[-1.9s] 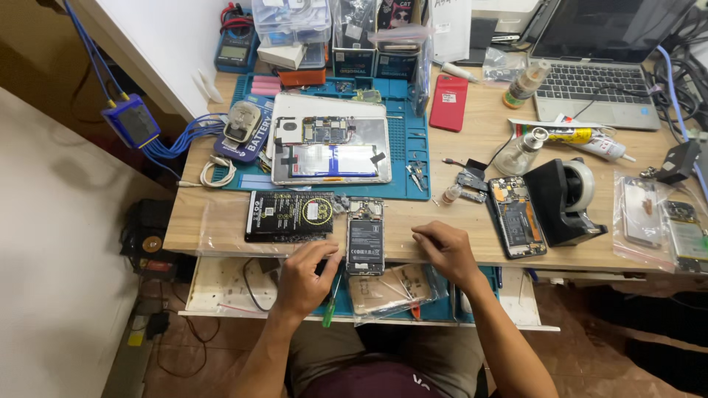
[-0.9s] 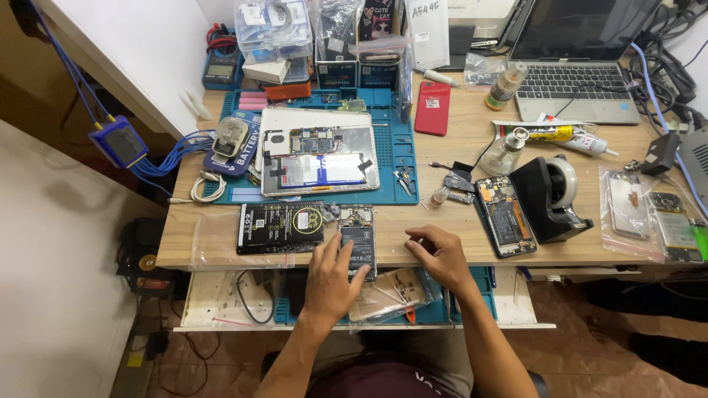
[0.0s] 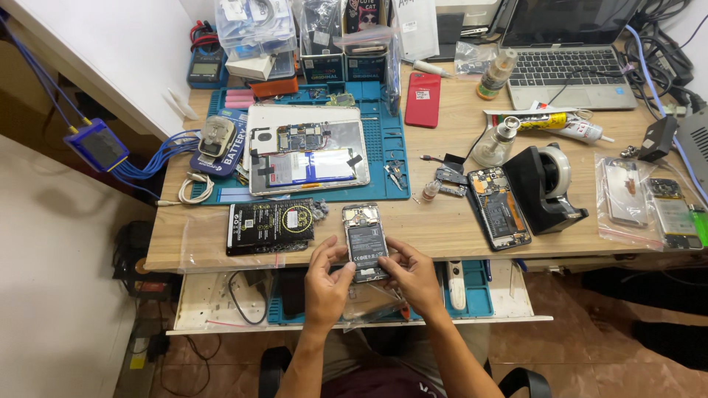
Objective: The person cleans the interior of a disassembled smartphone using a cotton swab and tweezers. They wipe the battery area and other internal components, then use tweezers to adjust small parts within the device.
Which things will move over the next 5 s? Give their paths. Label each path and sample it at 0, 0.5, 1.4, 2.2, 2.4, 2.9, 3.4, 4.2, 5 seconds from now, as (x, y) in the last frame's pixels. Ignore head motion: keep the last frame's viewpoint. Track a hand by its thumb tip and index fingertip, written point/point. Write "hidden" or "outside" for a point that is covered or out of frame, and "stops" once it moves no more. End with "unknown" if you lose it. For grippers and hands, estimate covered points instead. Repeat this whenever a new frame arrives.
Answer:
opened smartphone with black battery: (365, 242) (368, 238) (389, 230) (320, 231) (320, 231) (331, 236) (350, 246) (358, 247) (354, 258)
tiny phone component: hidden hidden hidden (358, 260) (358, 259) (397, 241) (404, 239) (391, 268) (390, 270)
left hand: (352, 264)/(346, 250) (335, 270)/(338, 251) (319, 248)/(338, 237) (319, 231)/(315, 217) (319, 232)/(315, 218) (328, 237)/(325, 221) (349, 248)/(349, 233) (359, 248)/(344, 225) (374, 297)/(334, 256)
right hand: (381, 259)/(387, 239) (388, 254)/(389, 237) (413, 251)/(412, 230) (362, 257)/(365, 256) (366, 257)/(365, 257) (402, 238)/(399, 239) (407, 236)/(406, 240) (396, 269)/(392, 271) (394, 271)/(390, 276)

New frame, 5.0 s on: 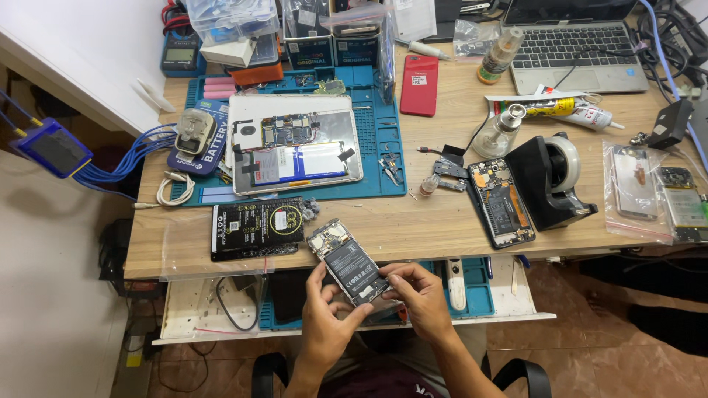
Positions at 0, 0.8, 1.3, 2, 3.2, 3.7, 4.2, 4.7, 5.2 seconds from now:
opened smartphone with black battery: (348, 263) (349, 243) stops
white cotton swab: (386, 292) (386, 292) (386, 292) (386, 292) (386, 292) (386, 292) (381, 292) (386, 294) (416, 263)
tiny phone component: (387, 276) (415, 253) (395, 256) (387, 256) (344, 250) (354, 250) (362, 250) (362, 252) (391, 248)
left hand: (370, 307)/(327, 263) (352, 282)/(329, 261) (392, 259)/(395, 257) (381, 257)/(385, 257) (339, 250)/(346, 254) (350, 250)/(355, 250) (358, 250)/(362, 252) (357, 252)/(362, 254) (389, 247)/(393, 251)
right hand: (391, 277)/(387, 282) (418, 255)/(419, 262) (400, 258)/(399, 261) (394, 260)/(390, 257) (453, 330)/(441, 334) (423, 340)/(439, 340) (381, 302)/(390, 296) (384, 296)/(383, 289) (415, 268)/(412, 251)

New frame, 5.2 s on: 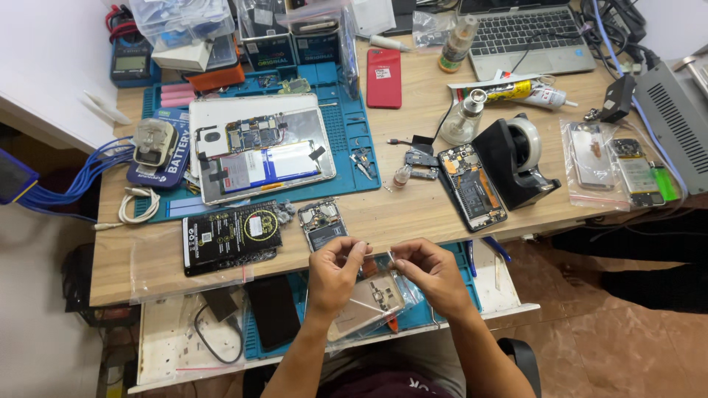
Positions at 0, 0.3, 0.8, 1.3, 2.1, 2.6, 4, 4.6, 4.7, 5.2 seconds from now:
white cotton swab: (393, 258) (396, 245) (389, 236) (386, 237) (389, 241) (497, 89) (518, 79) (463, 161) (442, 212) (390, 253)
tiny phone component: (367, 245) (373, 242) (380, 245) (383, 247) (380, 249) (363, 242) (364, 245) (363, 250) (365, 252) (368, 258)
right hand: (393, 262)/(389, 247) (401, 252)/(397, 241) (385, 248)/(388, 238) (389, 245)/(387, 248) (394, 237)/(385, 245) (501, 96)/(497, 94) (506, 93)/(497, 98) (465, 165)/(462, 159) (445, 231)/(440, 224) (388, 264)/(385, 254)

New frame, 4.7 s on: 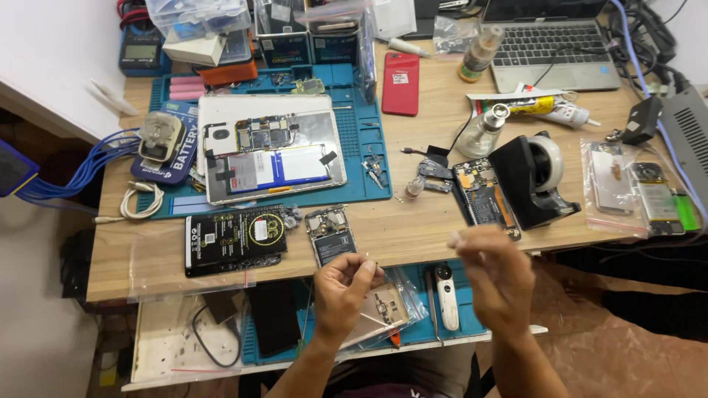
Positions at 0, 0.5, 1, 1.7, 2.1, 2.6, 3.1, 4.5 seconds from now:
white cotton swab: (476, 248) (413, 286) (392, 263) (383, 254) (380, 249) stops
tiny phone component: (376, 265) (378, 271) (366, 255) (359, 250) (356, 245) stops
left hand: (372, 264)/(376, 266) (371, 269)/(377, 275) (359, 255)/(363, 257) (354, 249)/(360, 251) (352, 246)/(358, 247) stops
right hand: (465, 254)/(461, 248) (401, 282)/(398, 272) (381, 263)/(383, 259) (372, 254)/(373, 248) (370, 251)/(370, 244) stops

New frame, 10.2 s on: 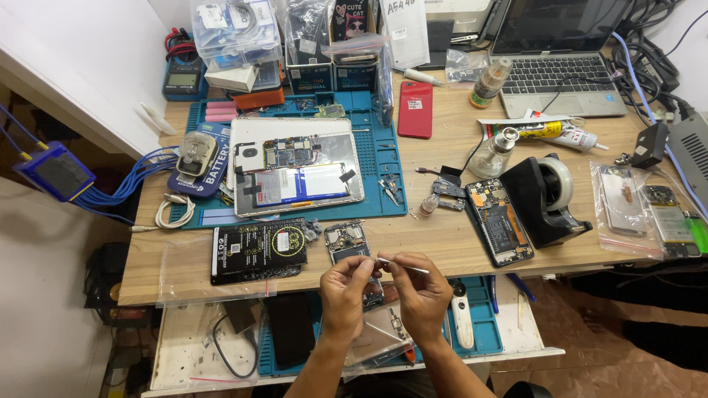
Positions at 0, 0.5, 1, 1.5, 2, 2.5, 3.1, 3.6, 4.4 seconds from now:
opened smartphone with black battery: (353, 262) (353, 262) (353, 262) (353, 262) (353, 262) (353, 262) (353, 262) (350, 267) (371, 266)
white cotton swab: (404, 265) (399, 268) (397, 269) (397, 270) (426, 264) (426, 249) (416, 255) stops
tiny phone component: (376, 262) (375, 261) (373, 261) (374, 261) (374, 260) (372, 264) (335, 268) (321, 283) (358, 280)
left hand: (372, 263)/(375, 261) (370, 261)/(375, 261) (370, 262)/(373, 261) (371, 263)/(375, 262) (369, 261)/(373, 261) (367, 264)/(372, 267) (333, 271)/(337, 269) (318, 284)/(318, 279) (356, 283)/(359, 271)
right hand: (390, 266)/(392, 260) (388, 268)/(387, 263) (385, 269)/(384, 263) (387, 268)/(386, 263) (416, 261)/(416, 263) (419, 260)/(425, 244) (382, 294)/(385, 277) (363, 292)/(353, 283) (369, 312)/(364, 302)

